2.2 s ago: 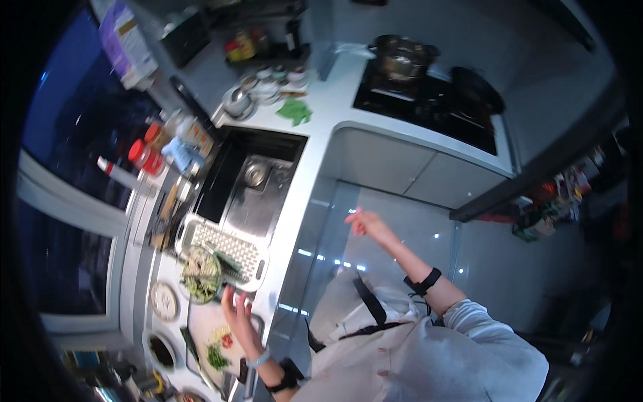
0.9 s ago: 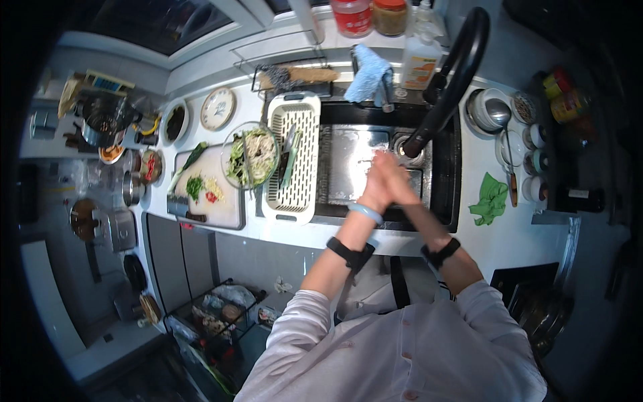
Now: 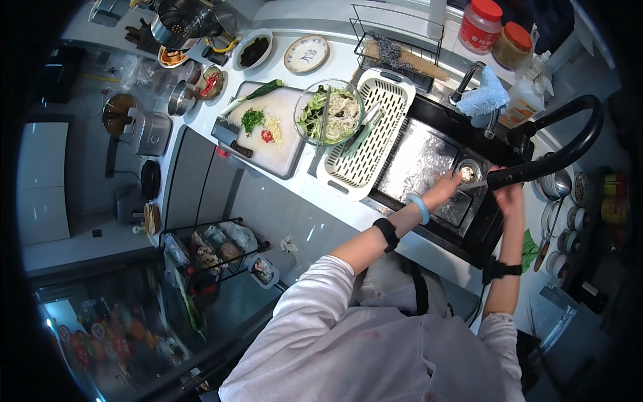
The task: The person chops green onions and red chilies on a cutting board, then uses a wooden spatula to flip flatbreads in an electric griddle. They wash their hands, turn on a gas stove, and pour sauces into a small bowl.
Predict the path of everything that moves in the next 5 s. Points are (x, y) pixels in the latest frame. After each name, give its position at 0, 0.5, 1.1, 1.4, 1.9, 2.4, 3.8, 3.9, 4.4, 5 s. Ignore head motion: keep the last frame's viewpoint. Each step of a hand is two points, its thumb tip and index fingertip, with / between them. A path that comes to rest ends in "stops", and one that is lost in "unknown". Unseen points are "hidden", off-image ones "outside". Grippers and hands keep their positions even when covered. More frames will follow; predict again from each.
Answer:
black stove knob: hidden hidden (445, 397) (440, 397) (439, 389) (439, 387) (436, 385) (436, 384) stops
thin black faucet lever: (505, 158) (513, 156) (523, 152) stops
left hand: (460, 174)/(457, 170) (428, 187)/(421, 172) (422, 185)/(438, 175) (425, 174)/(430, 161) (451, 207)/(455, 196) (461, 206)/(465, 195) (458, 203)/(461, 191) (458, 203)/(461, 192) unknown
right hand: (509, 170)/(500, 168) (476, 177)/(480, 167) (484, 290)/(490, 286) (441, 390)/(437, 391) (434, 383)/(440, 383) (434, 382)/(434, 381) (434, 386)/(434, 384) (435, 386)/(434, 384) (436, 385)/(436, 384) (443, 386)/(447, 384)

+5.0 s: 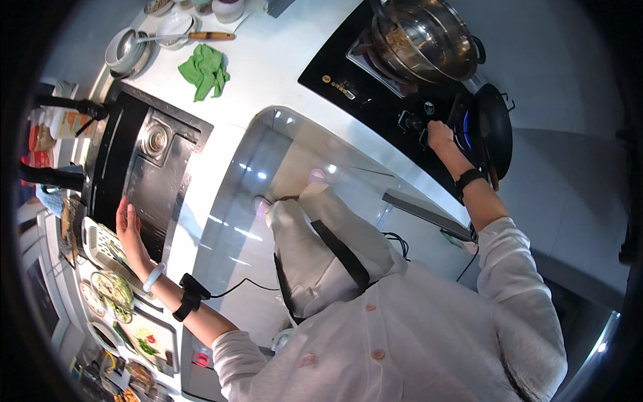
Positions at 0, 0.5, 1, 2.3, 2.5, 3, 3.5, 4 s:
metal spatula with wooden handle: hidden (490, 160) (511, 160) (510, 161) (507, 168) (494, 138) (520, 156) (196, 146)
left hand: (129, 205)/(126, 197) (140, 164)/(138, 153) (243, 138)/(239, 124) (468, 222)/(458, 192) (467, 222)/(456, 192) (368, 165)/(356, 149) (209, 210)/(210, 194) (140, 246)/(142, 231)
right hand: (431, 132)/(430, 126) (496, 172)/(499, 177) (522, 171)/(523, 184) (525, 183)/(526, 190) (523, 189)/(524, 196) (504, 171)/(501, 175) (533, 199)/(529, 199) (280, 180)/(283, 162)

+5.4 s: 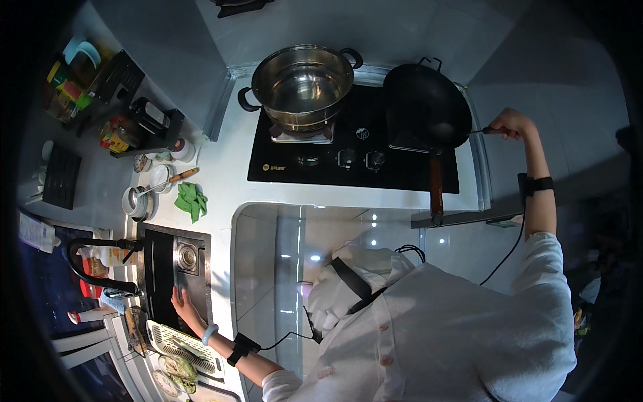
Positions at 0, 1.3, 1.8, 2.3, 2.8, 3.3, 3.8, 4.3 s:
metal spatula with wooden handle: (466, 132) (429, 90) (171, 288) (182, 273) (455, 122) (449, 126) (362, 141) hidden
left hand: (182, 291)/(175, 287) (194, 297)/(183, 295) (189, 308)/(179, 308) (184, 312)/(190, 313) (184, 295)/(176, 288) (162, 273)/(152, 270) (136, 216)/(136, 223) (138, 210)/(138, 216)
right hand: (492, 123)/(498, 131) (475, 116)/(474, 112) (225, 260)/(207, 264) (235, 260)/(233, 254) (482, 146)/(481, 147) (463, 132)/(464, 144) (303, 116)/(301, 110) (195, 179)/(188, 170)

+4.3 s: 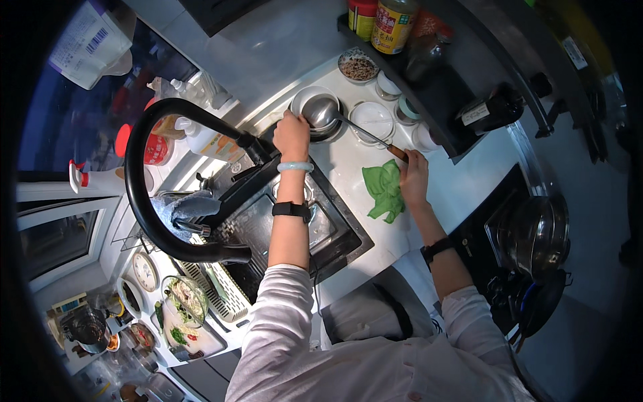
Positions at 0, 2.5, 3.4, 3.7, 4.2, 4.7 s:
small white bowl: (313, 108) (267, 245) (294, 239) (283, 253) (323, 222) (365, 219)
left hand: (302, 115)/(291, 118) (262, 263)/(258, 247) (288, 256)/(278, 241) (256, 277)/(253, 264) (260, 278)/(259, 269) (301, 259)/(294, 243)
right hand: (403, 166)/(407, 151) (236, 175)/(230, 169) (308, 241)/(308, 232) (292, 261)/(282, 269) (331, 231)/(334, 221) (382, 216)/(388, 204)

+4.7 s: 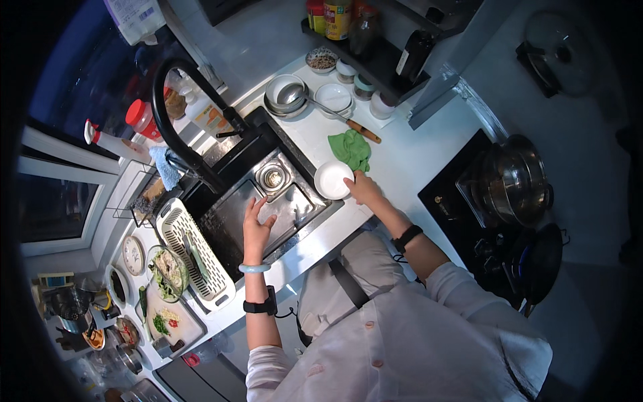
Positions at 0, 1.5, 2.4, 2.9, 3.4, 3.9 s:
dark soy sauce bottle with green label: (414, 55) (380, 82) (315, 204) (295, 237) (300, 236) (305, 232)
left hand: (275, 216)/(268, 200) (262, 236)/(244, 229) (243, 192)/(232, 167) (235, 191)/(234, 184) (240, 197)/(241, 195) (252, 205)/(256, 201)
right hand: (351, 181)/(357, 172) (381, 67)/(378, 63) (330, 209)/(297, 197) (312, 235)/(286, 224) (312, 238)/(293, 225) (316, 245)/(298, 220)

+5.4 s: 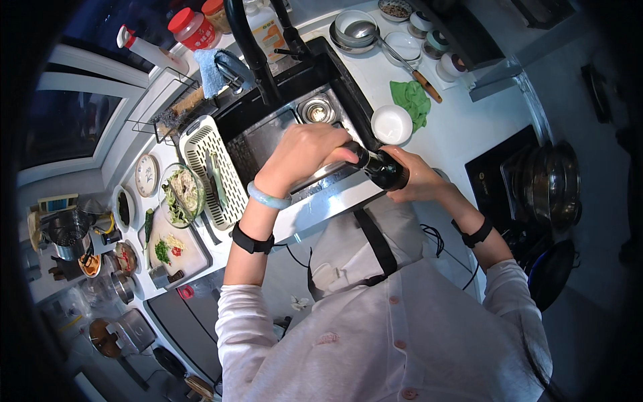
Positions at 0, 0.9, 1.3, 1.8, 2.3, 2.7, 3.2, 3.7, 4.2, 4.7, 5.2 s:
dark soy sauce bottle with green label: (382, 168) (433, 148) (434, 144) stops
left hand: (356, 161)/(341, 145) (362, 109)/(360, 98) (322, 139)/(323, 132) (313, 147)/(314, 142) (312, 150)/(313, 144) unknown
right hand: (390, 196)/(377, 152) (435, 166)/(439, 136) (438, 163)/(440, 133) (438, 162)/(440, 132) (439, 160)/(442, 129) (441, 159)/(441, 130) (440, 159)/(442, 129) (441, 159)/(443, 129) (441, 160)/(442, 129) (441, 160)/(441, 130) (433, 166)/(435, 132)

